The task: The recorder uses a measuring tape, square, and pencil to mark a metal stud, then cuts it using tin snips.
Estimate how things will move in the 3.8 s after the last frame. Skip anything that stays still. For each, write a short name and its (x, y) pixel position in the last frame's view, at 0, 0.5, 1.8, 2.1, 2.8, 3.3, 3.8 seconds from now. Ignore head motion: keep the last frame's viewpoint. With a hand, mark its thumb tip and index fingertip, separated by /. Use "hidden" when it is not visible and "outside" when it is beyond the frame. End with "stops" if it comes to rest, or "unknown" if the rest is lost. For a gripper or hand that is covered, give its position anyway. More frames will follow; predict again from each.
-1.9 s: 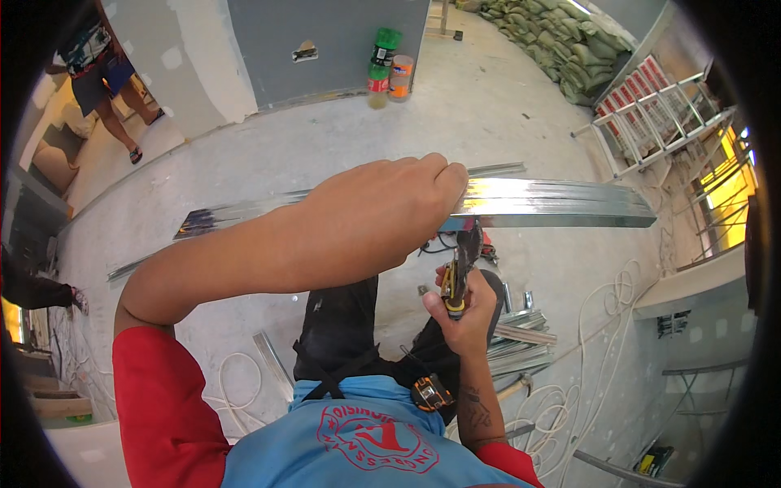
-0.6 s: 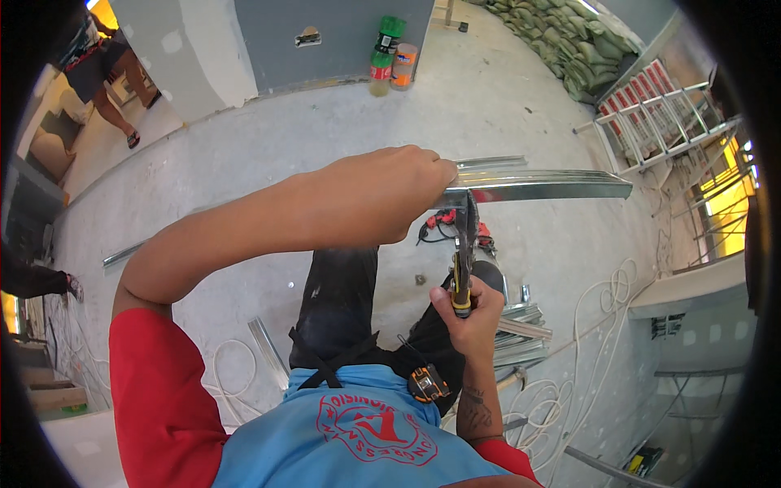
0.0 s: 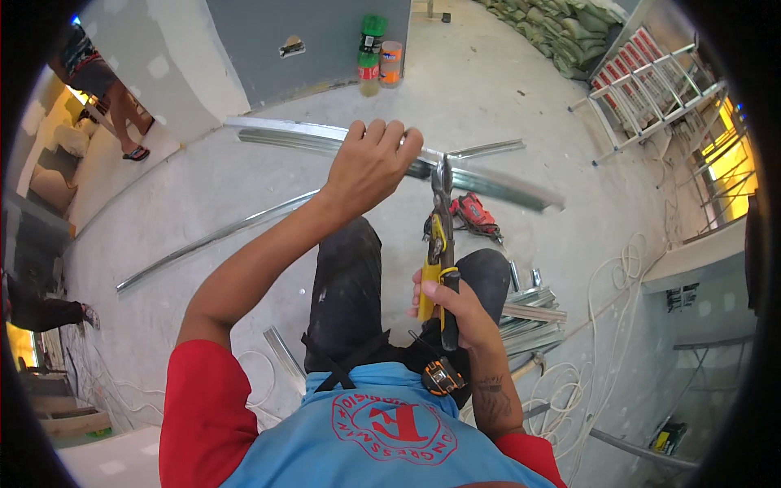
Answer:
yellow-handled tin snips: (441, 238) (477, 224) (445, 264) (442, 257) (439, 251) (443, 249) (446, 249)
long silver metal stud: (384, 149) (378, 153) (391, 192) (392, 187) (393, 202) (396, 199) (399, 211)
left hand: (397, 153)/(406, 134) (397, 166)/(372, 143) (394, 210)/(419, 150) (392, 204)/(420, 143) (382, 220)/(416, 157) (378, 219)/(414, 154) (383, 229)/(420, 161)
right hand: (427, 282)/(415, 277) (441, 263)/(468, 244) (432, 309)/(440, 270) (431, 306)/(433, 268) (423, 298)/(429, 257) (420, 294)/(430, 266) (425, 287)/(434, 266)

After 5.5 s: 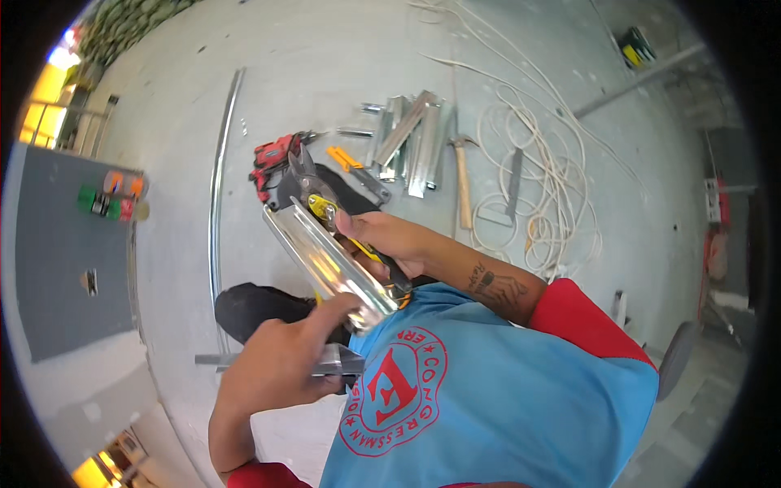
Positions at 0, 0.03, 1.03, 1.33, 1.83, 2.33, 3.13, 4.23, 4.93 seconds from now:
yellow-handled tin snips: (322, 207) (329, 202) (547, 267) (536, 248) (491, 269) (537, 268) (537, 268) (537, 268) hidden
long silver metal stud: (320, 361) (328, 359) (410, 163) hidden hidden hidden hidden hidden hidden
short silver metal stud piece: (330, 265) (339, 264) (512, 260) (512, 260) (512, 260) (512, 260) (499, 265) (419, 147) (407, 156)
orange and black tape measure: (390, 293) (390, 293) (390, 293) (390, 293) (390, 293) (390, 293) (407, 301) (192, 347) (290, 383)
left hand: (325, 372)/(340, 289) (332, 373)/(356, 290) (430, 82)/(386, 76) (324, 72)/(316, 66) (199, 240)/(192, 238) (212, 244)/(206, 252) (419, 316)/(412, 274) (201, 339)/(177, 330) (304, 375)/(265, 367)
right hand: (329, 224)/(336, 247) (333, 222)/(339, 244) (536, 267)/(539, 272) (534, 255)/(539, 245) (484, 280)/(488, 278) (491, 259)/(513, 263) (486, 269)/(503, 264) (402, 160)/(427, 152) (400, 165)/(430, 151)

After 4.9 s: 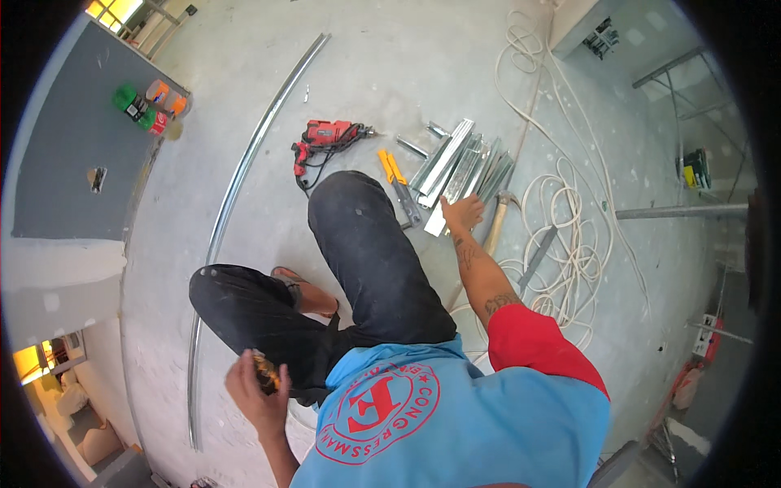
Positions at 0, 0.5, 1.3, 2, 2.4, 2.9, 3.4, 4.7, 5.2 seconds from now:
short silver metal stud piece: hidden hidden hidden (469, 188) (458, 184) (447, 181) (453, 176) (310, 268) (308, 268)
orange and black tape measure: (264, 373) (408, 327) (418, 307) (421, 308) (419, 307) (419, 305) (399, 304) stops
left hand: (279, 368)/(244, 349) (408, 333)/(410, 288) (413, 330)/(422, 287) (419, 328)/(428, 284) (419, 327)/(428, 285) (419, 328)/(426, 285) (388, 294)/(373, 245) (340, 271)/(322, 224) (354, 257)/(334, 216)
right hand: (441, 196)/(475, 194) (445, 200)/(469, 194) (458, 190)/(463, 194) (477, 185)/(477, 190) (469, 183)/(477, 193) (453, 183)/(470, 186) (447, 175)/(454, 190) (405, 330)/(397, 279) (408, 326)/(398, 275)

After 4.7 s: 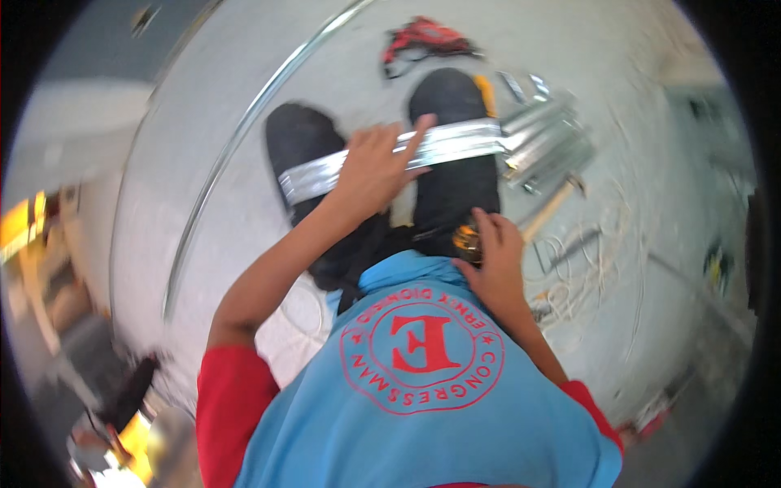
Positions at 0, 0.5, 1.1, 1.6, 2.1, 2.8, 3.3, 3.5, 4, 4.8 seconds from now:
short silver metal stud piece: (390, 156) (386, 155) (331, 125) (376, 168) (383, 167) stops
orange and black tape measure: (469, 240) (472, 236) (478, 244) (473, 241) (471, 257) (422, 242) (318, 220) (310, 227) (301, 223) (309, 213)
left hand: (420, 172)/(431, 115) (444, 164)/(446, 113) (258, 90)/(281, 91) (390, 226)/(373, 183) (441, 273)/(470, 187) (427, 260)/(436, 198) (329, 222)/(345, 182) (321, 224)/(340, 187) (316, 221)/(331, 188) (317, 216)/(322, 150)
right hand: (459, 261)/(479, 207) (463, 257)/(480, 202) (489, 222)/(563, 173) (466, 265)/(494, 214) (462, 281)/(488, 227) (448, 230)/(449, 205) (526, 123)/(524, 127) (506, 124)/(504, 130) (491, 140)/(493, 131) (485, 135)/(492, 129)

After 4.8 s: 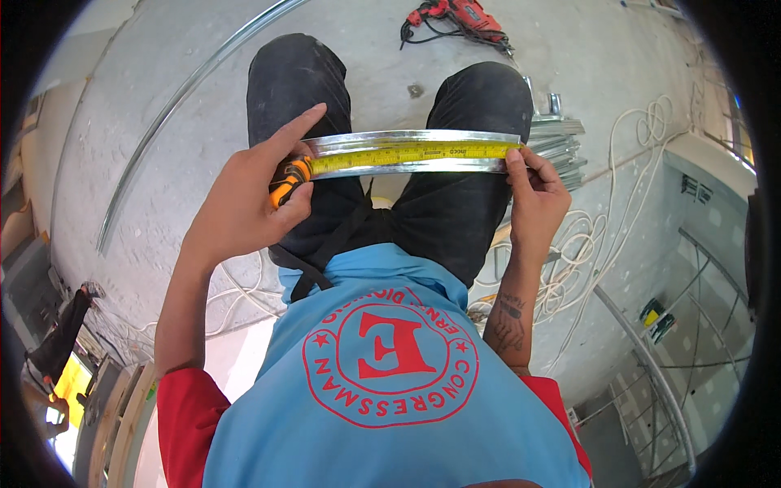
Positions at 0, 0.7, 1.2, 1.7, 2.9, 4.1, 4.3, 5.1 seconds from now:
orange and black tape measure: (290, 183) (332, 178) (361, 171) (369, 165) (389, 160) (385, 162) (381, 158) (393, 163)
left hand: (299, 186)/(329, 107) (343, 186)/(388, 119) (368, 194)/(408, 151) (377, 191)/(417, 153) (404, 183)/(419, 154) (394, 172)/(412, 147) (389, 166)/(409, 144) (401, 178)/(411, 156)
right hand: (510, 148)/(516, 142) (511, 146)/(514, 139) (512, 149)/(516, 143) (511, 149)/(515, 140) (507, 153)/(512, 141) (554, 200)/(558, 187) (535, 266)/(530, 264) (482, 274)/(479, 274)

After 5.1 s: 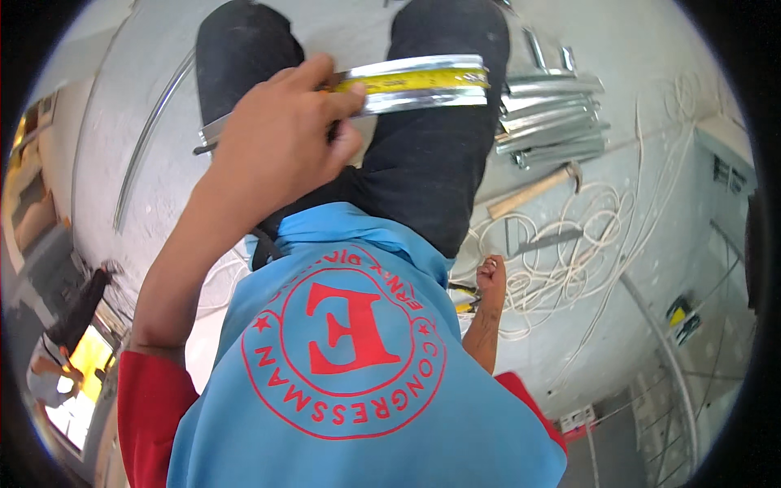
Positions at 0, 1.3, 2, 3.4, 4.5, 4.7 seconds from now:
short silver metal stud piece: (348, 93) (351, 112) (350, 111) (352, 100) stops
orange and black tape measure: (320, 98) (346, 93) (348, 91) (335, 165) (437, 234) (438, 230)
yellow pencil: (491, 266) (479, 83) (479, 83) (685, 248) hidden hidden
steel try square: (543, 243) (543, 243) (543, 243) (543, 243) (555, 248) (622, 271)
left hand: (336, 115)/(351, 91) (355, 128)/(360, 97) (355, 126)/(360, 94) (336, 189)/(379, 148) (428, 242)/(486, 205) (427, 250)/(489, 208)
right hand: (495, 251)/(491, 250) (429, 70)/(424, 61) (426, 69)/(420, 61) (678, 248)/(676, 206) (538, 250)/(532, 250) (590, 269)/(579, 269)

